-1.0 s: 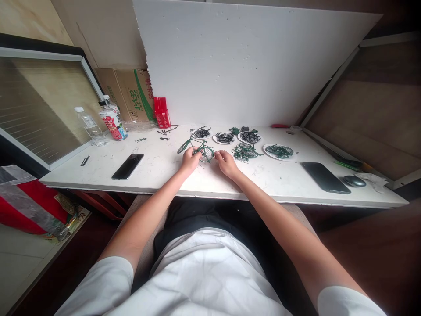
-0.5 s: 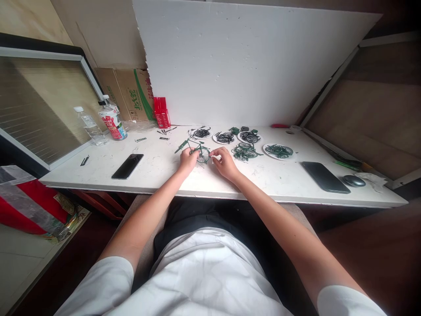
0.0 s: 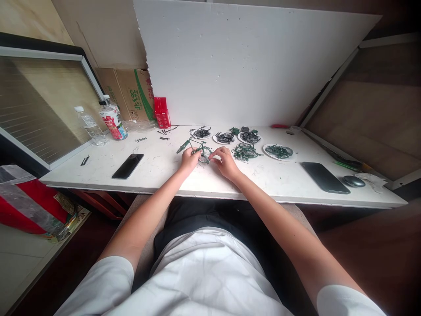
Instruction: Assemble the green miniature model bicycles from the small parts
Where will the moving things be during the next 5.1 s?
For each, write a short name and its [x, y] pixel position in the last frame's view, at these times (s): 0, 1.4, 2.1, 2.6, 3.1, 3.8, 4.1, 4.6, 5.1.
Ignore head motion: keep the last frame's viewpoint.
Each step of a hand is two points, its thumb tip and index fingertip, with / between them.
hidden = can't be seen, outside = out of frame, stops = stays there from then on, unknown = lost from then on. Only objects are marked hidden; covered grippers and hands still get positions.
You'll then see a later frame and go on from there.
green miniature model bicycle: [195, 150] [199, 151] [198, 147] [198, 148] [198, 148] [178, 141] [171, 140] [175, 142] [176, 142]
left hand: [201, 154]/[199, 153] [214, 155]/[206, 151] [210, 151]/[204, 149] [211, 152]/[205, 149] [212, 153]/[207, 149] [193, 140]/[187, 142] [185, 139]/[181, 141] [188, 143]/[184, 144] [190, 144]/[185, 145]
right hand: [213, 159]/[210, 159] [216, 150]/[216, 152] [215, 150]/[215, 152] [216, 150]/[216, 151] [216, 150]/[216, 151] [207, 164]/[203, 162] stops

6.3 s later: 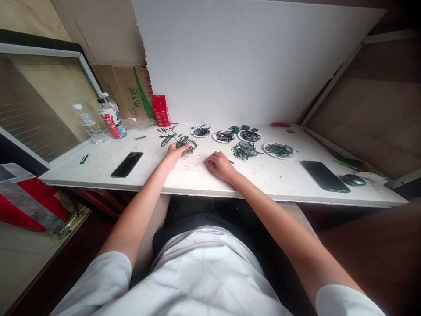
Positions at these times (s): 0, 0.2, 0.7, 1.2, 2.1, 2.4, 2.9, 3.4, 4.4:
green miniature model bicycle: [179, 141] [182, 141] [187, 144] [192, 145] [197, 145] [196, 145] [198, 147] stops
left hand: [192, 143]/[186, 144] [194, 145]/[189, 145] [197, 150]/[194, 146] [202, 151]/[198, 147] [210, 152]/[206, 148] [210, 152]/[206, 148] [211, 151]/[211, 148] [210, 150]/[209, 150] [209, 149]/[207, 151]
right hand: [208, 163]/[204, 163] [207, 164]/[204, 164] [207, 164]/[205, 166] [217, 144]/[217, 148] [211, 149]/[210, 151] [210, 150]/[210, 151] [211, 149]/[211, 151] [212, 148]/[212, 152] [220, 140]/[219, 145]

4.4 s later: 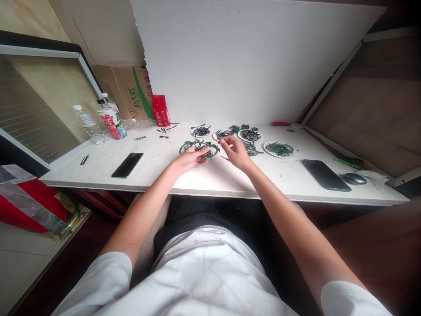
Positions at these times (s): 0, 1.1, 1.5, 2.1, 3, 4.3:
small black screwdriver: [226, 158] [240, 133] [225, 139] stops
left hand: [210, 149]/[207, 150] [212, 148]/[211, 151] [215, 152]/[212, 151] [216, 152]/[212, 152] [217, 153]/[212, 153] [219, 152]/[215, 153]
right hand: [220, 140]/[220, 145] [234, 129]/[234, 133] [223, 139]/[224, 144] [219, 141]/[225, 146] [219, 142]/[225, 148] [221, 139]/[226, 147]

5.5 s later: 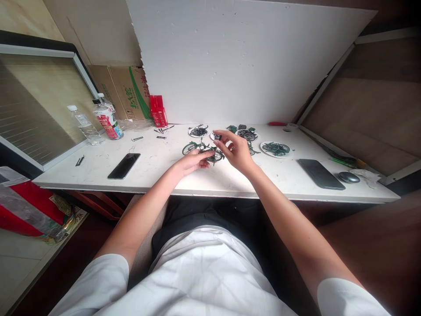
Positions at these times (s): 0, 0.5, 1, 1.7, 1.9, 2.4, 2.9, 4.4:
green miniature model bicycle: [203, 150] [197, 143] [190, 136] [190, 134] [190, 135] [190, 134] [190, 135] [193, 149]
small black screwdriver: [218, 140] [222, 140] [223, 142] [217, 142] [216, 144] [220, 142] [220, 146] [216, 153]
left hand: [215, 153]/[210, 152] [210, 146]/[205, 148] [208, 144]/[201, 140] [208, 141]/[202, 137] [205, 142]/[201, 136] [209, 142]/[202, 136] [204, 142]/[201, 135] [204, 150]/[200, 146]
right hand: [216, 141]/[213, 133] [220, 140]/[216, 141] [217, 142]/[219, 141] [216, 143]/[221, 149] [214, 146]/[217, 147] [218, 140]/[225, 152] [213, 144]/[215, 152] [213, 152]/[212, 155]

